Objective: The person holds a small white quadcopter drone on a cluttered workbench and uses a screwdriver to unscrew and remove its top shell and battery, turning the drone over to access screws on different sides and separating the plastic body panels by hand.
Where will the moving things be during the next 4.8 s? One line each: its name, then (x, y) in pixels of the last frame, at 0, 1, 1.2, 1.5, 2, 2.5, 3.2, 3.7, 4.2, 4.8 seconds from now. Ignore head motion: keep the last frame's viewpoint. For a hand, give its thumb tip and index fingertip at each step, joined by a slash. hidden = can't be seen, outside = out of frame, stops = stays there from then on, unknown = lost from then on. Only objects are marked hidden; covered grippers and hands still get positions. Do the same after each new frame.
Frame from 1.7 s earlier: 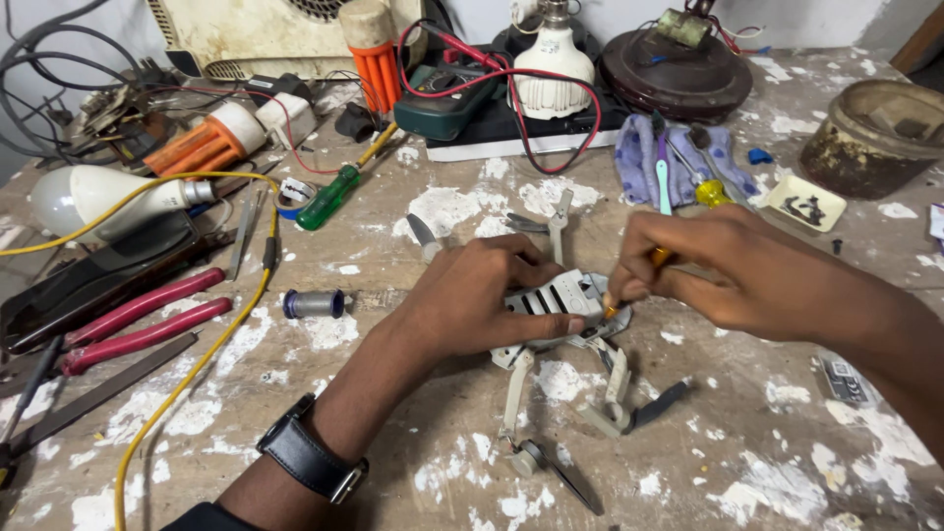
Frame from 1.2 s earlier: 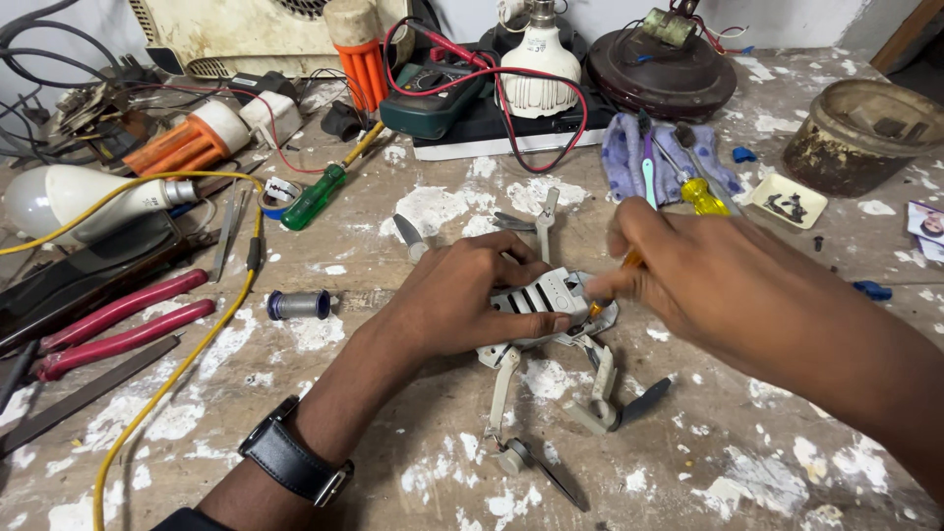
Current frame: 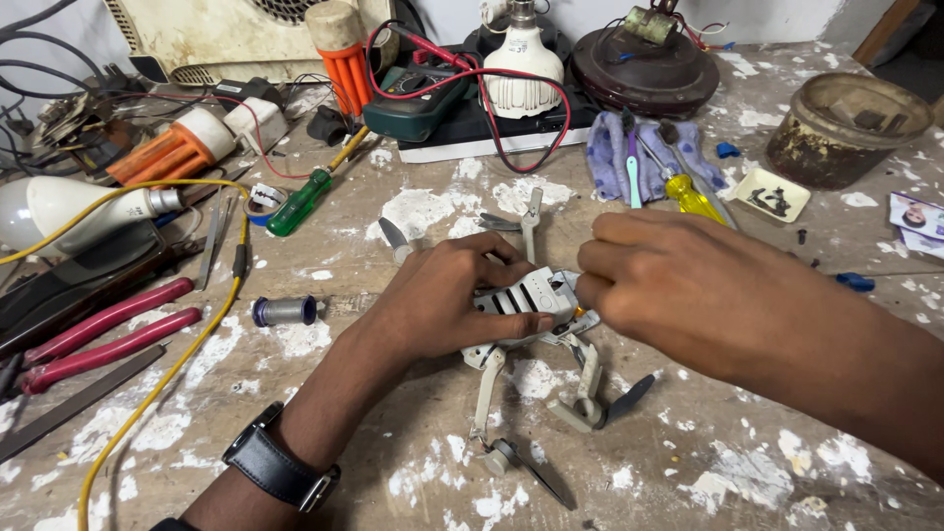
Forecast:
white quadcopter drone: (527, 307) (518, 306) (525, 306) (522, 305) (526, 303) (525, 302) (526, 301) (527, 302) (514, 303) (500, 303)
orange precision screwdriver: (581, 311) (591, 301) (593, 299) hidden hidden hidden (617, 267) (640, 270) (822, 283) (732, 336)
left hand: (542, 331)/(523, 288) (538, 328)/(515, 284) (542, 329)/(525, 286) (540, 328)/(524, 282) (542, 326)/(525, 286) (540, 326)/(515, 283) (541, 326)/(530, 284) (540, 324)/(517, 282) (531, 330)/(520, 264) (510, 312)/(516, 260)
right hand: (635, 305)/(616, 290) (621, 309)/(556, 284) (675, 291)/(660, 273) (620, 319)/(578, 298) (631, 308)/(588, 288) (619, 315)/(575, 294) (640, 298)/(595, 273) (652, 302)/(637, 267) (840, 292)/(830, 269) (748, 340)/(719, 304)

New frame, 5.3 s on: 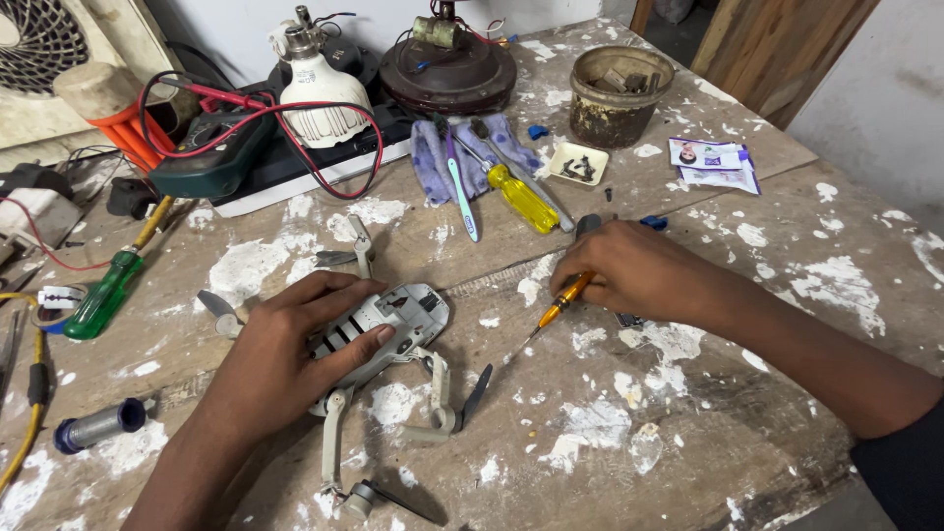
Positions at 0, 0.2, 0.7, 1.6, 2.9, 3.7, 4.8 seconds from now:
white quadcopter drone: (372, 332) (369, 330) (366, 334) (381, 336) (401, 334) stops
orange precision screwdriver: (561, 304) (555, 307) (620, 288) (581, 273) (463, 279) (464, 279) (428, 327)
left hand: (379, 341)/(378, 287) (377, 341)/(372, 288) (370, 339)/(367, 290) (365, 311)/(373, 288) (392, 304)/(398, 281) stops
right hand: (586, 298)/(551, 285) (584, 296)/(557, 287) (640, 287)/(605, 276) (583, 278)/(580, 267) (436, 308)/(459, 285) (436, 309)/(457, 284) (455, 294)/(447, 295)

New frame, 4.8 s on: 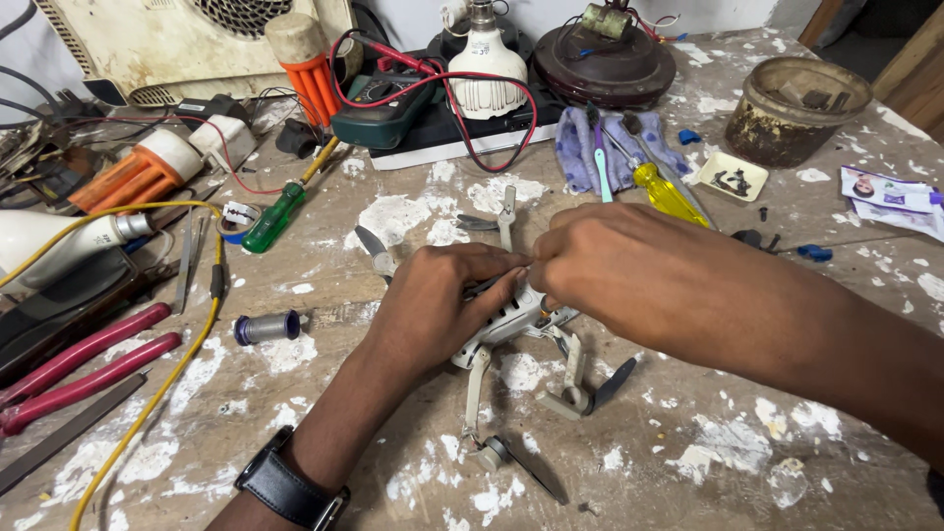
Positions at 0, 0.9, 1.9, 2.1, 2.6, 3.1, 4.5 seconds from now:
orange precision screwdriver: (547, 310) hidden hidden (551, 308) hidden hidden (795, 279)
right hand: (583, 283)/(571, 283) (596, 302)/(594, 294) (591, 300)/(575, 262) (588, 297)/(567, 286) (577, 304)/(550, 282) (580, 309)/(535, 288) (821, 284)/(803, 262)

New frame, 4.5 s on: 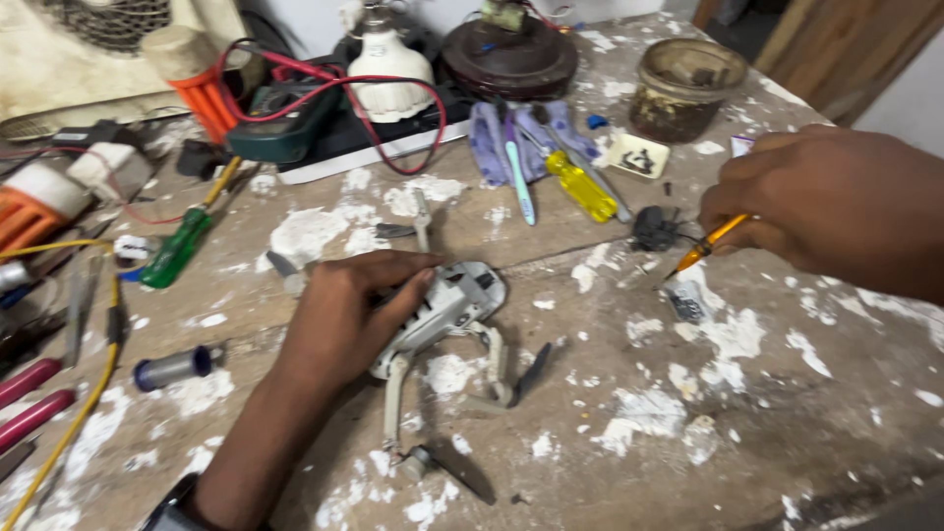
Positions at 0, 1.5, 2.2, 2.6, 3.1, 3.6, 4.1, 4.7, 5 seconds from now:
white quadcopter drone: (435, 310) (430, 304) (440, 309) (438, 309) (440, 304) (455, 297) (454, 291) (470, 283) (473, 281)
orange precision screwdriver: (706, 245) (500, 287) (516, 286) (516, 288) (526, 283) (535, 272) (542, 263) stops
left hand: (425, 279)/(434, 262) (448, 318)/(421, 274) (458, 323)/(436, 276) (459, 320)/(436, 270) (455, 306)/(439, 268) (453, 278)/(446, 251) (461, 275)/(446, 241) (467, 279)/(454, 231) (471, 279)/(459, 238)
right hand: (728, 247)/(712, 228) (482, 318)/(475, 295) (504, 327)/(507, 322) (508, 328)/(505, 321) (511, 316)/(508, 310) (489, 320)/(520, 276) (492, 318)/(508, 250) (502, 301)/(495, 273) (529, 311)/(537, 264)

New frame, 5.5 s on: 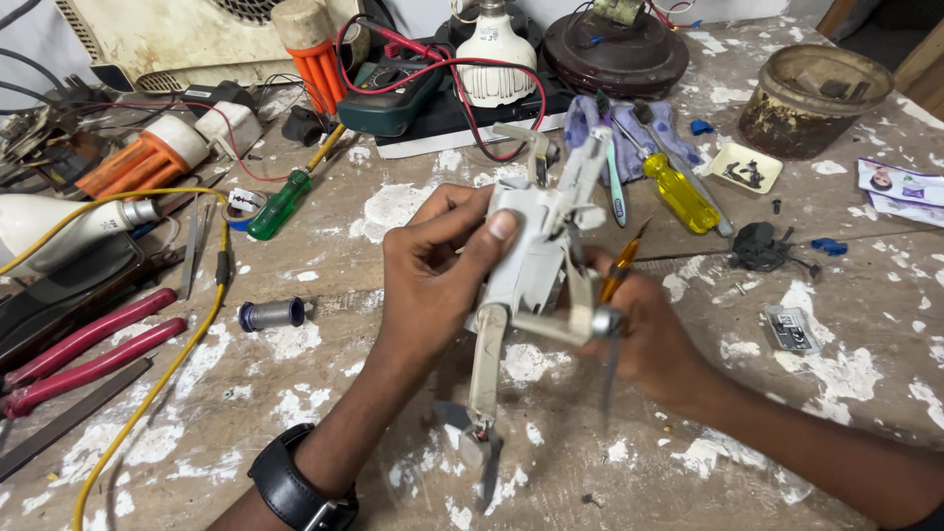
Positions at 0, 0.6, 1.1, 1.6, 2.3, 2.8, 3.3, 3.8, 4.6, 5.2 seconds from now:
white quadcopter drone: (531, 251) (503, 215) (522, 223) (548, 236) (575, 236) (558, 230) (546, 235) (562, 218) (561, 228) (539, 249)
orange precision screwdriver: (619, 267) (622, 386) (610, 401) (636, 324) (637, 351) (629, 355) (628, 347) (627, 333) (607, 341) (680, 302)
left hand: (510, 216)/(514, 184) (438, 211)/(466, 234) (482, 218)/(494, 189) (508, 241)/(531, 244) (596, 348)/(512, 174) (561, 319)/(498, 182) (552, 319)/(497, 177) (540, 309)/(501, 164) (578, 339)/(585, 297) (520, 264)/(426, 153)
right hand: (557, 336)/(555, 323) (547, 340)/(562, 285) (554, 350)/(559, 294) (582, 303)/(602, 199) (621, 288)/(610, 200) (612, 299)/(599, 195) (610, 297)/(587, 197) (627, 268)/(599, 187) (631, 289)/(613, 206) (602, 307)/(584, 222)

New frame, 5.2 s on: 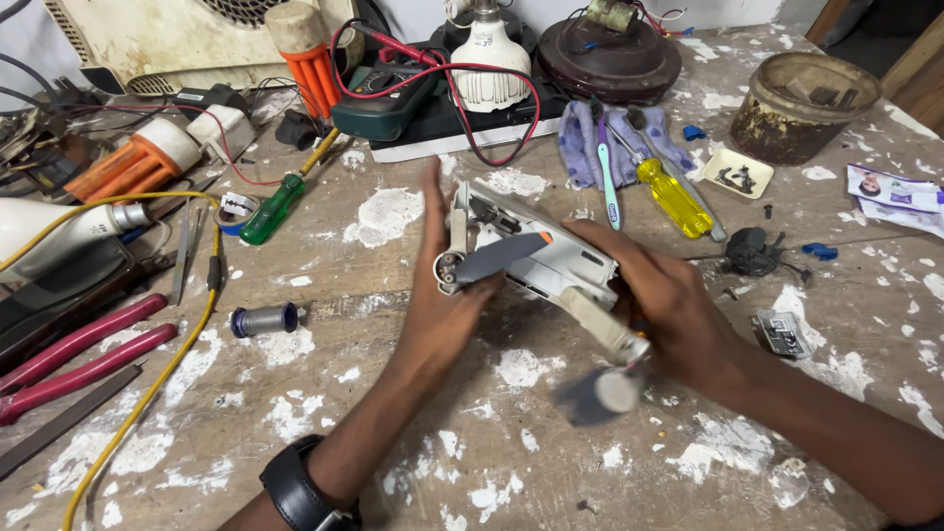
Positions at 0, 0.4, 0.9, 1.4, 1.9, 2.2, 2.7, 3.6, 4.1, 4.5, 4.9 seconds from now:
white quadcopter drone: (534, 254) (564, 264) (594, 219) (575, 218) (563, 193) (570, 177) (602, 179) (645, 194) (655, 197) (701, 238) (662, 205)
orange precision screwdriver: (674, 306) (720, 281) (730, 249) (664, 330) (606, 301) (614, 304) (627, 251) (715, 295) (679, 339) (769, 324) (788, 275)
left hand: (515, 269)/(421, 157) (508, 263)/(491, 194) (537, 272)/(459, 164) (517, 252)/(487, 172) (551, 298)/(571, 242) (540, 269)/(541, 214) (556, 269)/(558, 220) (572, 283)/(572, 289) (582, 285)/(585, 281) (600, 322)/(612, 269) (571, 290)/(587, 274)
right hand: (597, 312)/(578, 226) (642, 283)/(620, 242) (660, 259)/(647, 249) (642, 251)/(630, 198) (611, 258)/(581, 192) (598, 301)/(599, 194) (635, 274)/(635, 244) (710, 300)/(729, 303) (650, 345)/(694, 343) (764, 297)/(701, 300) (779, 225)/(772, 251)

